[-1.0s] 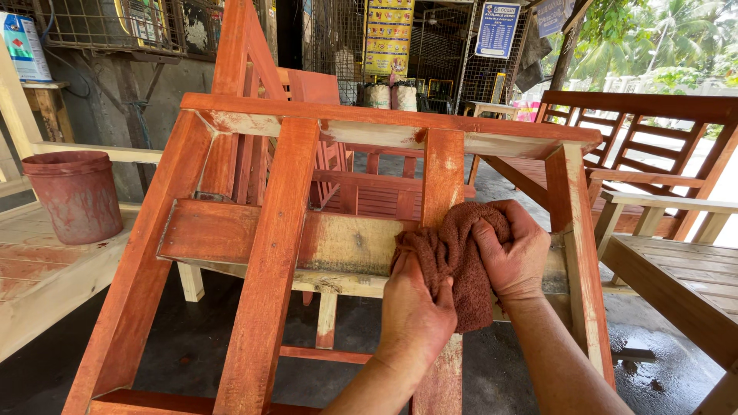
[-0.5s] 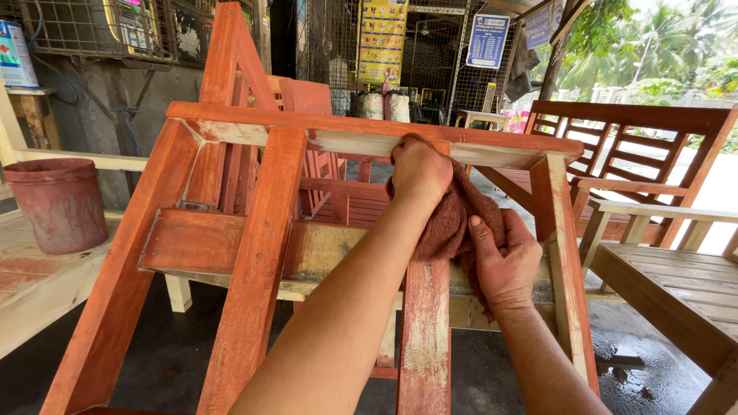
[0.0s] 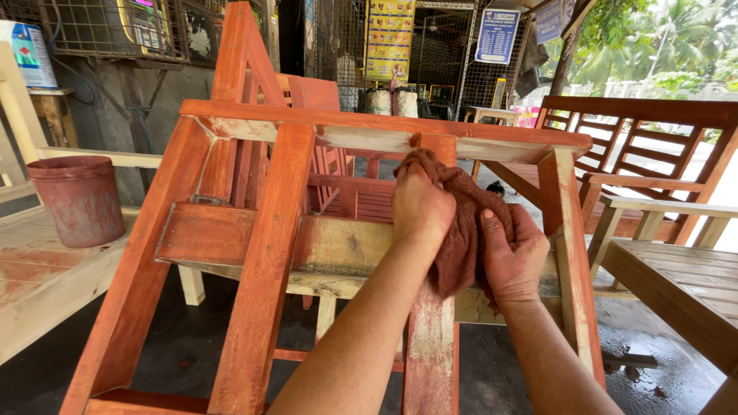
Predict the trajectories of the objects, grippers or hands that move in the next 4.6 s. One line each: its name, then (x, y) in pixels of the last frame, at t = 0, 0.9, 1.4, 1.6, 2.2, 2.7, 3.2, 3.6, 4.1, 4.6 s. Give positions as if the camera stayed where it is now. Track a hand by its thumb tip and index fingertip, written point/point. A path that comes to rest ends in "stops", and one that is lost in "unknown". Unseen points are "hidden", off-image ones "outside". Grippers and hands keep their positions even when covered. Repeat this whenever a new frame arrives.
reddish-brown cloth rag: (461, 228) (450, 286) (365, 313) (382, 323) (392, 338) (393, 329) (399, 337) (396, 327) (402, 331) (403, 339)
left hand: (435, 190)/(425, 168) (421, 291)/(415, 275) (350, 241)/(325, 206) (379, 270)/(379, 245) (372, 280)/(367, 250) (382, 240)/(373, 202) (382, 285)/(404, 255) (403, 248)/(413, 219) (400, 292)/(405, 264) (407, 260)/(410, 238)
right hand: (489, 212)/(493, 215) (472, 252)/(483, 259) (384, 305)/(399, 294) (406, 314)/(406, 303) (416, 304)/(414, 298) (427, 299)/(440, 267) (425, 298)/(435, 269) (427, 298)/(436, 273) (428, 296)/(435, 272) (433, 293)/(435, 271)

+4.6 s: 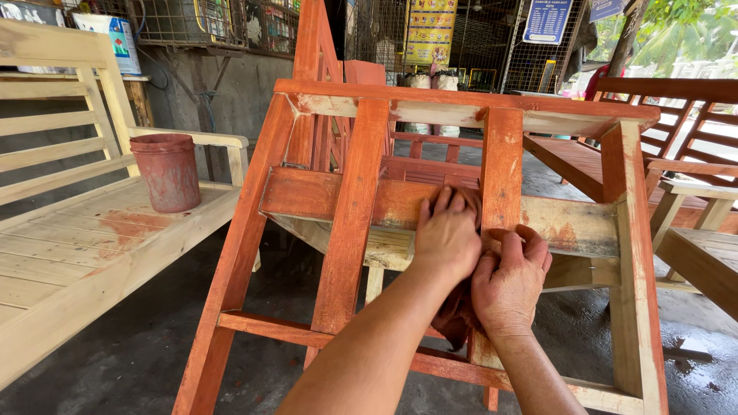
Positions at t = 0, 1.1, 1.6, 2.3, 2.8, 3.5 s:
reddish-brown cloth rag: (461, 294) (464, 296) (438, 287) (460, 293) (454, 315) (437, 290)
left hand: (467, 224)/(469, 207) (461, 231)/(454, 196) (410, 202)/(394, 176) (451, 244)/(469, 210) (450, 252)/(454, 227) (408, 205)/(394, 164)

